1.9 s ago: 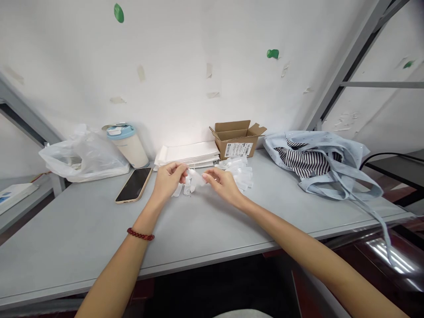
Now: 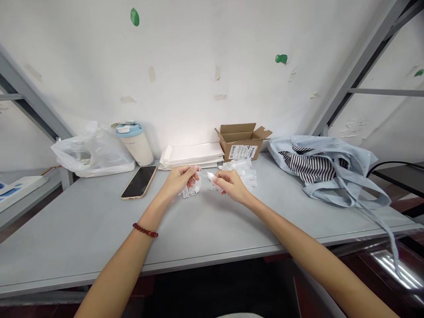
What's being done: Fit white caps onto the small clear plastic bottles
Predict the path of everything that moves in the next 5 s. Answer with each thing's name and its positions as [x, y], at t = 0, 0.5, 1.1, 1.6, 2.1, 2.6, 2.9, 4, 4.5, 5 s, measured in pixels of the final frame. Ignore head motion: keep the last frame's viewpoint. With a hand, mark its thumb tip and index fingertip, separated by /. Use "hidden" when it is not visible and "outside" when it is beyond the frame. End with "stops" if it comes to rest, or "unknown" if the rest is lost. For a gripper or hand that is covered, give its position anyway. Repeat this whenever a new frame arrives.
left hand: [200, 167]/[201, 172] [201, 169]/[199, 177] [203, 173]/[200, 180] [203, 175]/[202, 180] [206, 176]/[204, 182] [208, 178]/[205, 185] [204, 170]/[205, 177] [204, 172]/[198, 181] [205, 170]/[201, 181] [205, 169]/[201, 177]

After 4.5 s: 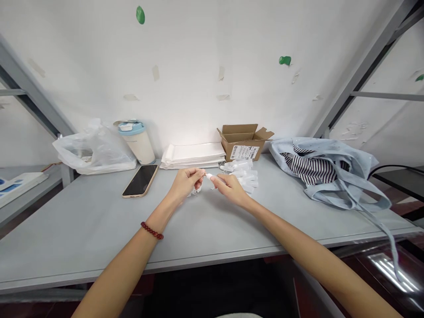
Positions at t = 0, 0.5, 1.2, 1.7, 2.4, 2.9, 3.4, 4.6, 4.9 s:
small clear bottle with white cap: [211, 178] [211, 176] [194, 179] hidden hidden hidden hidden hidden hidden
small clear bottle with white cap: hidden hidden [217, 180] [216, 179] [214, 170] [214, 172] stops
left hand: [207, 170]/[203, 180] [207, 169]/[203, 176] [190, 166]/[191, 169] [189, 173]/[187, 180] [197, 171]/[197, 170] [203, 177]/[205, 182] stops
right hand: [212, 177]/[218, 189] [211, 177]/[220, 188] [218, 180]/[214, 174] [221, 181]/[217, 177] [218, 170]/[214, 168] [218, 167]/[217, 172] [219, 166]/[219, 174] stops

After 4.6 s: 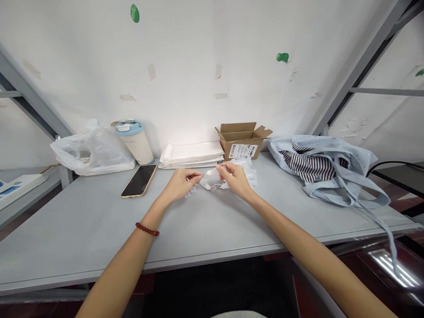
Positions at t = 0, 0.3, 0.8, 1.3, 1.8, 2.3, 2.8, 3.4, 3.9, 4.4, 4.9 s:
right hand: [217, 165]/[217, 174] [217, 166]/[218, 174] [216, 168]/[217, 177] [218, 165]/[221, 176] [218, 167]/[222, 177] [217, 168]/[221, 179] [217, 167]/[221, 178] [217, 166]/[222, 178] [216, 168]/[220, 179] [214, 168]/[217, 178] [212, 175]/[213, 170]

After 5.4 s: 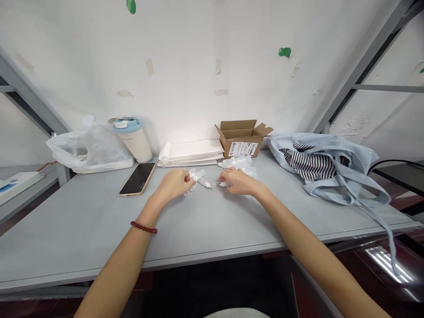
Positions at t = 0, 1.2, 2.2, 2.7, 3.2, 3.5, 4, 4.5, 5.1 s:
small clear bottle with white cap: [223, 184] [216, 177] [216, 169] [215, 171] [214, 172] [214, 173] [214, 175] stops
left hand: [192, 181]/[186, 187] [205, 182]/[206, 182] [201, 170]/[201, 168] [202, 172]/[204, 175] [203, 172]/[204, 176] [204, 172]/[204, 177] [205, 175]/[205, 180] [206, 176]/[206, 181] [208, 177]/[206, 183]
right hand: [232, 186]/[221, 184] [219, 179]/[212, 176] [217, 170]/[214, 168] [215, 172]/[212, 170] [215, 172]/[212, 171] [215, 173]/[212, 172] [214, 174]/[210, 174] [213, 175]/[210, 175] [212, 177]/[209, 177]

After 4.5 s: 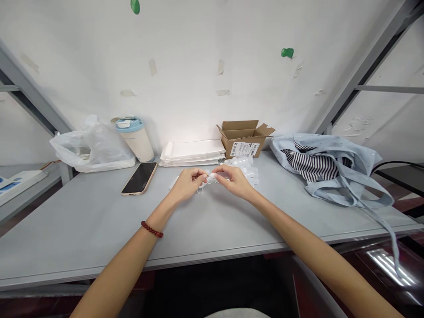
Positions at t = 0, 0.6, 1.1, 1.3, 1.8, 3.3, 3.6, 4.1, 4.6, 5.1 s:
left hand: [208, 176]/[208, 181] [210, 177]/[208, 183] [209, 175]/[205, 181] [210, 175]/[206, 182] [210, 178]/[206, 184] [195, 172]/[191, 181] [204, 173]/[199, 182] [215, 183]/[215, 188] [211, 173]/[209, 179] [209, 169]/[210, 173]
right hand: [215, 175]/[211, 175] [214, 178]/[211, 177] [214, 175]/[211, 176] [215, 176]/[211, 176] [215, 178]/[210, 177] [236, 186]/[235, 190] [228, 184]/[227, 189] [218, 187]/[219, 192] [216, 189]/[213, 185] [210, 184]/[207, 183]

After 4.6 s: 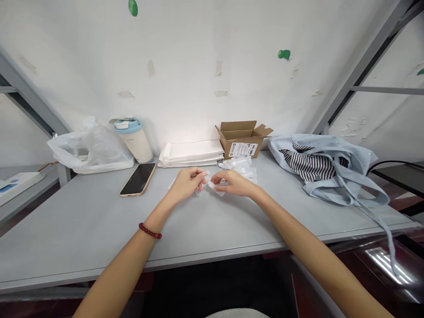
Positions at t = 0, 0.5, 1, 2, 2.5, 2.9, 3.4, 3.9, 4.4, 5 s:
small clear bottle with white cap: [213, 185] [215, 181] [215, 172] [214, 175] [214, 176] [214, 176] [215, 176] [215, 177] [212, 172] [212, 175]
left hand: [209, 173]/[207, 180] [208, 169]/[208, 174] [206, 169]/[204, 174] [208, 171]/[207, 176] [208, 172]/[207, 177] [207, 171]/[207, 178] [207, 172]/[207, 177] [211, 174]/[210, 178] [202, 165]/[203, 170] [208, 169]/[205, 175]
right hand: [215, 189]/[212, 185] [208, 185]/[205, 183] [213, 172]/[215, 181] stops

